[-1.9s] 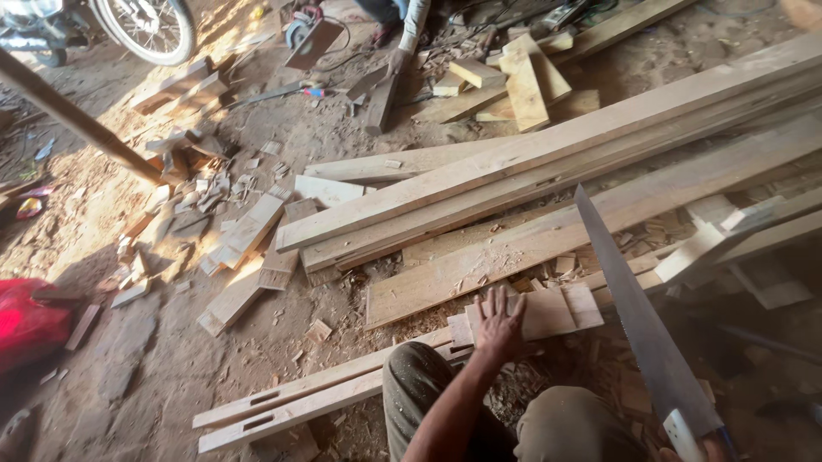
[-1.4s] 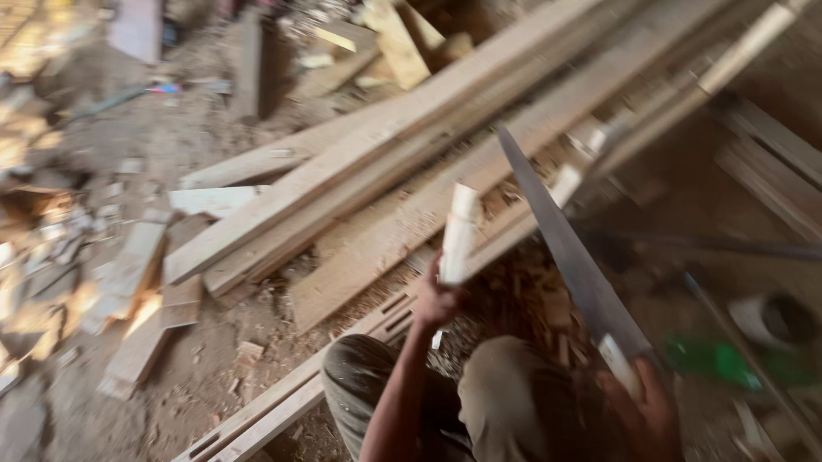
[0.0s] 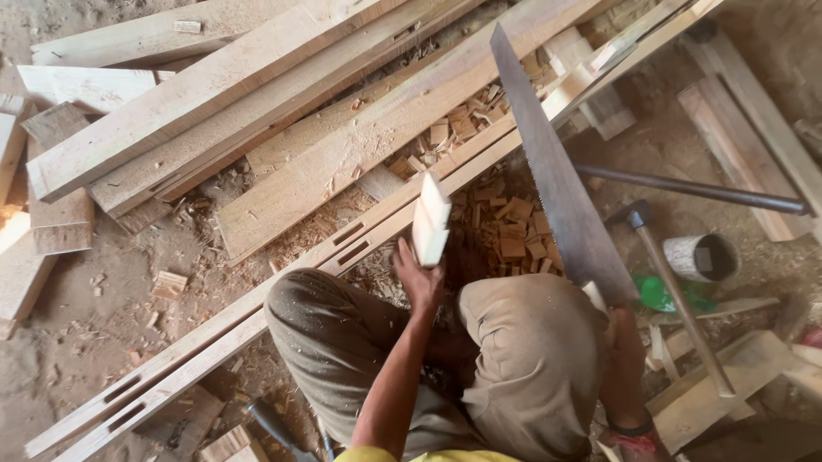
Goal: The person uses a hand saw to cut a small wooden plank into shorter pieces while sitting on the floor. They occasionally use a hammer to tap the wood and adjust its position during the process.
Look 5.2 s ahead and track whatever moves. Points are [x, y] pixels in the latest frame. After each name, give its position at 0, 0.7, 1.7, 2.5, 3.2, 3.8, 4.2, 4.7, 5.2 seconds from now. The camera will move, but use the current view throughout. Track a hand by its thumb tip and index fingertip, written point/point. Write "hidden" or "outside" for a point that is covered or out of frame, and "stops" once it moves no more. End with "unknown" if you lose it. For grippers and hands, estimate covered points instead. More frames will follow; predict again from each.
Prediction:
short wooden plank with tenon ends: [430, 225] [461, 231] [414, 247] [429, 246] [445, 248] [434, 259] [431, 261] [432, 266] [426, 274]
hand saw with white handle: [561, 193] [553, 201] [552, 212] [476, 220] [473, 214] [448, 218] [444, 230] [426, 226] [467, 219]
left hand: [440, 260]/[397, 238] [443, 277]/[435, 237] [428, 268]/[387, 269] [439, 278]/[430, 277] [422, 193]/[413, 206] [404, 209]/[400, 229] [399, 213]/[395, 237] [393, 220]/[395, 237] [400, 270]/[391, 269]
right hand: [596, 324]/[600, 322] [587, 329]/[598, 303] [586, 346]/[595, 328] [533, 334]/[540, 317] [527, 315]/[528, 290] [512, 310]/[509, 290] [503, 315]/[501, 295] [496, 305]/[489, 288] [522, 295]/[523, 278]

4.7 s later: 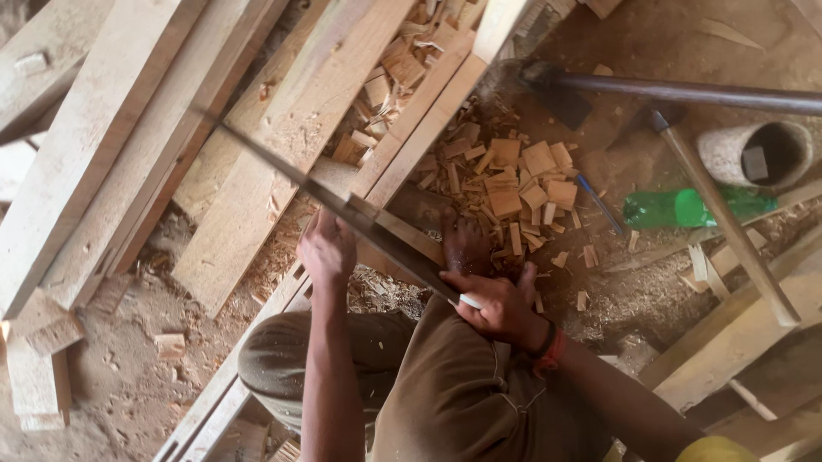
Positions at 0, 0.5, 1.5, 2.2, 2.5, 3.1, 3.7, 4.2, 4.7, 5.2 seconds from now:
short wooden plank with tenon ends: [389, 250] [377, 273] [365, 303] [363, 306] [364, 304] [360, 296] [361, 286] [362, 282] [361, 287] [365, 275]
hand saw with white handle: [360, 225] [402, 210] [391, 205] [389, 208] [387, 205] [386, 213] [429, 202] [434, 182] [415, 178] [405, 158]
left hand: [330, 213]/[339, 230] [345, 281]/[338, 278] [333, 340]/[327, 320] [324, 351]/[323, 324] [325, 348]/[323, 322] [321, 328]/[312, 312] [335, 309]/[329, 300] [364, 296]/[343, 276] [382, 299]/[344, 277] [373, 296]/[356, 281]
right hand: [456, 297]/[447, 278] [480, 290]/[478, 269] [485, 292]/[483, 266] [487, 295]/[486, 270] [489, 294]/[488, 268] [488, 296]/[487, 273] [493, 286]/[494, 266] [493, 272]/[494, 250] [511, 246]/[491, 215] [499, 237]/[489, 190]

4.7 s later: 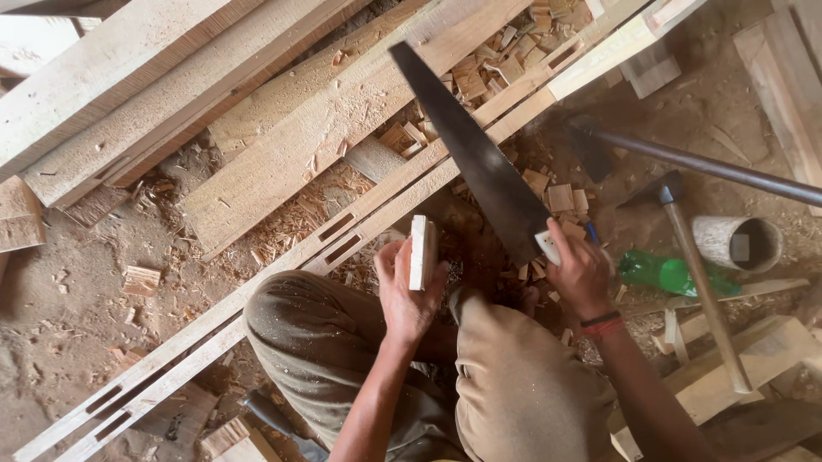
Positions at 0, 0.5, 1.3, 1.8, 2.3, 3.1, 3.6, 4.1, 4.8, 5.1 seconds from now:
short wooden plank with tenon ends: [423, 252] [419, 243] [358, 291] [387, 293] [395, 332] [321, 338] [274, 311] [261, 306] [313, 338] [387, 347]
hand saw with white handle: [482, 167] [469, 148] [466, 159] [468, 153] [472, 145] [487, 150] [487, 158] [479, 159] [481, 177] [489, 175]
left hand: [439, 268]/[411, 237] [423, 265]/[407, 247] [304, 249]/[345, 232] [347, 236]/[377, 234] [333, 274]/[360, 272] [305, 266]/[317, 273] [285, 260]/[295, 273] [289, 252]/[297, 269] [324, 272]/[340, 287] [387, 288]/[404, 284]
right hand: [554, 253]/[550, 218] [536, 244]/[544, 197] [522, 247]/[533, 201] [521, 248]/[533, 202] [521, 246]/[534, 201] [526, 262]/[544, 223] [531, 274]/[546, 238] [523, 275]/[539, 240] [533, 266]/[549, 230] [539, 260]/[557, 225]

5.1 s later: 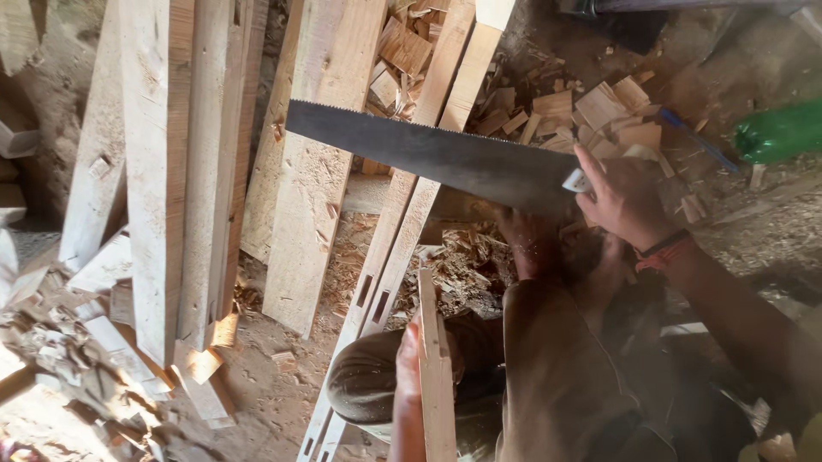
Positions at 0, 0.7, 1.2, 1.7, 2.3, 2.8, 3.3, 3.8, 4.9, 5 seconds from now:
short wooden plank with tenon ends: [435, 379] [438, 375] [413, 383] [417, 384] [415, 369] [370, 328] [309, 260] [291, 224] [316, 240] [318, 244]
hand saw with white handle: [450, 158] [470, 127] [478, 143] stops
adze hammer with long dark handle: [668, 4] [668, 4] [668, 4] [668, 4] [668, 4] [668, 4] [640, 33] [639, 1] [657, 5] [688, 42]
left hand: [408, 328]/[435, 300] [397, 338]/[429, 303] [375, 362]/[405, 326] [375, 350]/[410, 315] [381, 321]/[409, 288] [305, 303]/[337, 265] [276, 222]/[269, 203] [322, 245]/[270, 203] [325, 232]/[309, 240] [324, 236]/[309, 240]
right hand: [580, 193]/[579, 145] [586, 182]/[585, 132] [654, 137]/[657, 113] [658, 113]/[664, 87] [672, 92]/[682, 68] [677, 61]/[692, 39] [701, 32]/[702, 5] outside outside outside

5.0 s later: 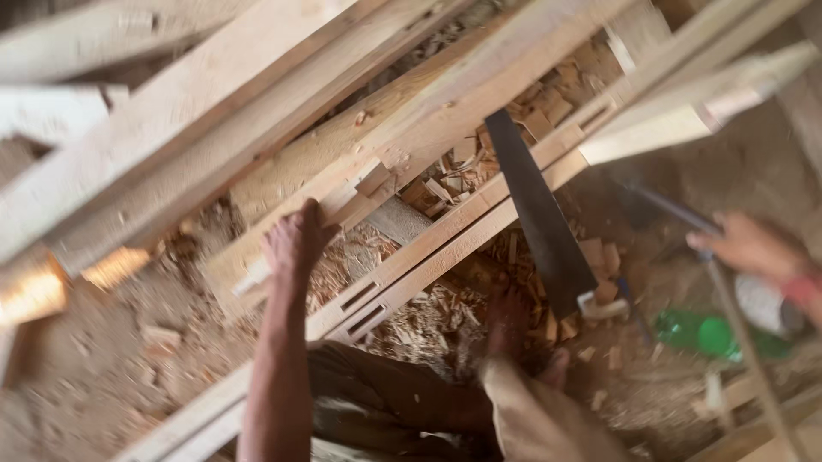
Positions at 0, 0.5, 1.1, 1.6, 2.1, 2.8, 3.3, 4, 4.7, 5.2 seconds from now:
short wooden plank with tenon ends: [321, 225] [315, 218] [319, 223] [323, 220] [319, 217] [335, 212] [287, 231] [300, 216] stops
adze hammer with long dark handle: [700, 225] [599, 277] [266, 263] [267, 241] [270, 242] [294, 229] [294, 220] [245, 265] [247, 245] [203, 267]
left hand: [331, 221]/[314, 216] [339, 229]/[303, 198] [351, 227]/[319, 199] [356, 222]/[314, 192] [355, 221]/[319, 190] [363, 219]/[320, 183] [320, 197]/[293, 202] [322, 210]/[301, 177] [338, 208]/[303, 171] [340, 207]/[302, 173]
right hand: [698, 235]/[711, 231] [720, 310]/[710, 286] [436, 199]/[437, 209] [424, 181]/[437, 201] [409, 189]/[427, 200] [398, 167]/[416, 187] [430, 195]/[441, 207] [387, 199]/[403, 211] [369, 204]/[387, 214] [379, 193]/[399, 211]

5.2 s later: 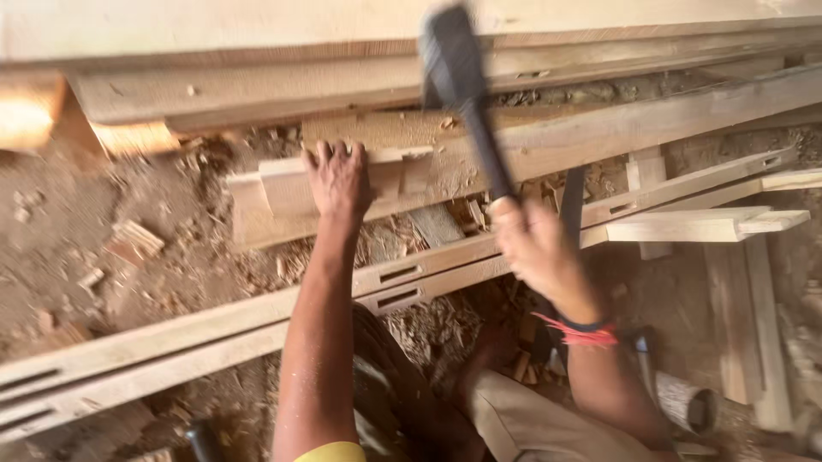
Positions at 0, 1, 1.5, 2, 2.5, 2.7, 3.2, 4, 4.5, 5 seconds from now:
short wooden plank with tenon ends: [331, 180] [328, 178] [330, 184] [328, 185] [318, 177] [320, 177] [313, 195] [309, 201] [309, 195] [299, 176]
adze hammer with long dark handle: [491, 167] [467, 194] [474, 188] [474, 168] [453, 172] [497, 186] [624, 364] [630, 372] [648, 355] [642, 333]
left hand: [375, 201]/[361, 150] [358, 187]/[350, 142] [365, 194]/[346, 137] [357, 199]/[344, 150] [355, 193]/[336, 140] [354, 192]/[331, 140] [358, 190]/[346, 153] [373, 168]/[358, 167] [361, 171]/[357, 148] [348, 168]/[324, 149]
right hand: [500, 207]/[499, 231] [473, 219]/[472, 238] [481, 208]/[478, 231] [480, 196]/[476, 217] [463, 195]/[461, 217] [504, 231]/[499, 239] [603, 391]/[603, 393] [623, 343]/[616, 344] [653, 341]/[642, 341] [660, 335]/[643, 330]

